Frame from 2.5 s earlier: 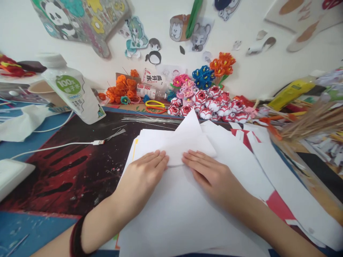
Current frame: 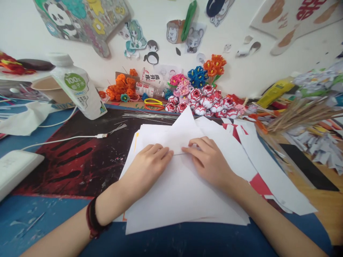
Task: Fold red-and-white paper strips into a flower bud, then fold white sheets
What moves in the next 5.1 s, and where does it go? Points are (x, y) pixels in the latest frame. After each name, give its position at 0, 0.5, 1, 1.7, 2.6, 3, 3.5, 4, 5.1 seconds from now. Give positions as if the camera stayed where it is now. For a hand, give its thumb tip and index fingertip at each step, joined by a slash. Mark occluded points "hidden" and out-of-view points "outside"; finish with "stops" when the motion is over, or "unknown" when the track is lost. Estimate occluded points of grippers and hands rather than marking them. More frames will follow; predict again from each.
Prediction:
folded white paper sheet: (176, 137) (174, 138) (175, 138) (180, 137) (179, 136) (180, 136) (183, 136) (180, 138) (174, 139)
left hand: (166, 160)/(172, 155) (156, 157)/(158, 158) (158, 157)/(156, 162) (195, 153)/(200, 148) (197, 154)/(200, 151) (195, 155)/(198, 151) (179, 153)/(180, 146) (164, 157)/(169, 146) (141, 158)/(149, 156)
right hand: (194, 152)/(183, 149) (191, 152)/(184, 150) (203, 146)/(200, 145) (209, 143)/(202, 142) (206, 146)/(200, 141) (207, 146)/(200, 141) (208, 146)/(199, 142) (194, 150)/(184, 148) (155, 158)/(148, 150)

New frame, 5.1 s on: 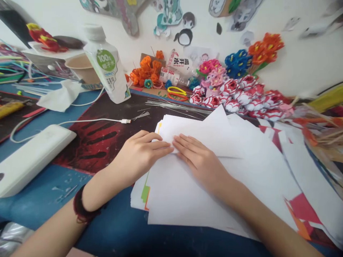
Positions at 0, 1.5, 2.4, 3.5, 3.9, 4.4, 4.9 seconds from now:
folded white paper sheet: (206, 136) (207, 138) (206, 140) (207, 139) (208, 139) (213, 140) (211, 141)
left hand: (167, 151)/(174, 149) (165, 151)/(169, 153) (162, 154)/(167, 154) (165, 156)/(167, 154) (165, 156)/(168, 154) (170, 158)/(174, 154) (165, 155)/(171, 155)
right hand: (180, 153)/(172, 142) (186, 157)/(174, 148) (187, 158)/(173, 150) (188, 159)/(173, 149) (194, 158)/(177, 149) (200, 158)/(185, 147) (202, 158)/(186, 148)

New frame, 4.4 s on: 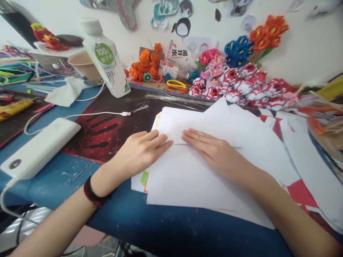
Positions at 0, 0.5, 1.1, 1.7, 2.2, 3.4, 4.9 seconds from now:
left hand: (166, 146)/(171, 143) (162, 143)/(168, 143) (164, 143)/(174, 142) (171, 144)/(185, 143) (189, 144)/(190, 143) (183, 146)/(192, 146) (167, 141)/(175, 147)
right hand: (197, 146)/(182, 136) (198, 146)/(183, 137) (199, 147)/(183, 137) (206, 151)/(190, 142) (206, 148)/(191, 143) (208, 150)/(197, 146) (208, 153)/(189, 147)

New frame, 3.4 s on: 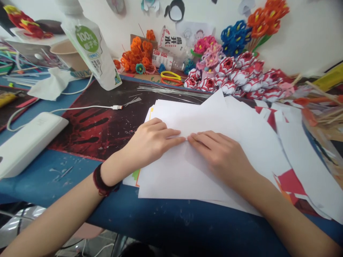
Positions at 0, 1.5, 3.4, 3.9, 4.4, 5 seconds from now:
folded white paper sheet: (205, 123) (203, 122) (200, 123) (199, 123) stops
left hand: (175, 139)/(185, 139) (159, 135)/(167, 140) (159, 130)/(165, 130) stops
right hand: (201, 143)/(190, 139) (201, 146)/(182, 140) (160, 141)/(168, 146) (162, 142)/(169, 145) stops

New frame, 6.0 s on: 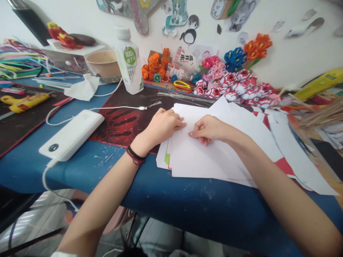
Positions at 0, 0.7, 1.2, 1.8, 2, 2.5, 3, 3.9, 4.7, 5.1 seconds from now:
right hand: (189, 137)/(198, 138) (197, 137)/(207, 138) (206, 138)/(218, 139) (217, 120)/(219, 128) (216, 119)/(217, 127) (226, 118)/(228, 125) (233, 129)/(244, 133) (227, 126)/(225, 119) (220, 134)/(215, 115) (220, 134)/(215, 116)

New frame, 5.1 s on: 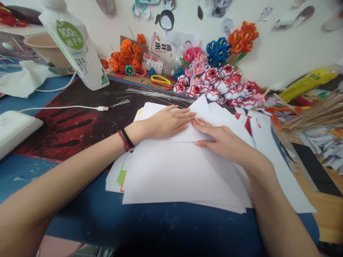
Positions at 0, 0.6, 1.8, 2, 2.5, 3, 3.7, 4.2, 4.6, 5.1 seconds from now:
right hand: (195, 142)/(191, 120) (197, 149)/(187, 132) (211, 150)/(208, 142) (221, 149)/(217, 143) (203, 142)/(200, 126) (204, 141)/(200, 128) (203, 142)/(201, 129) stops

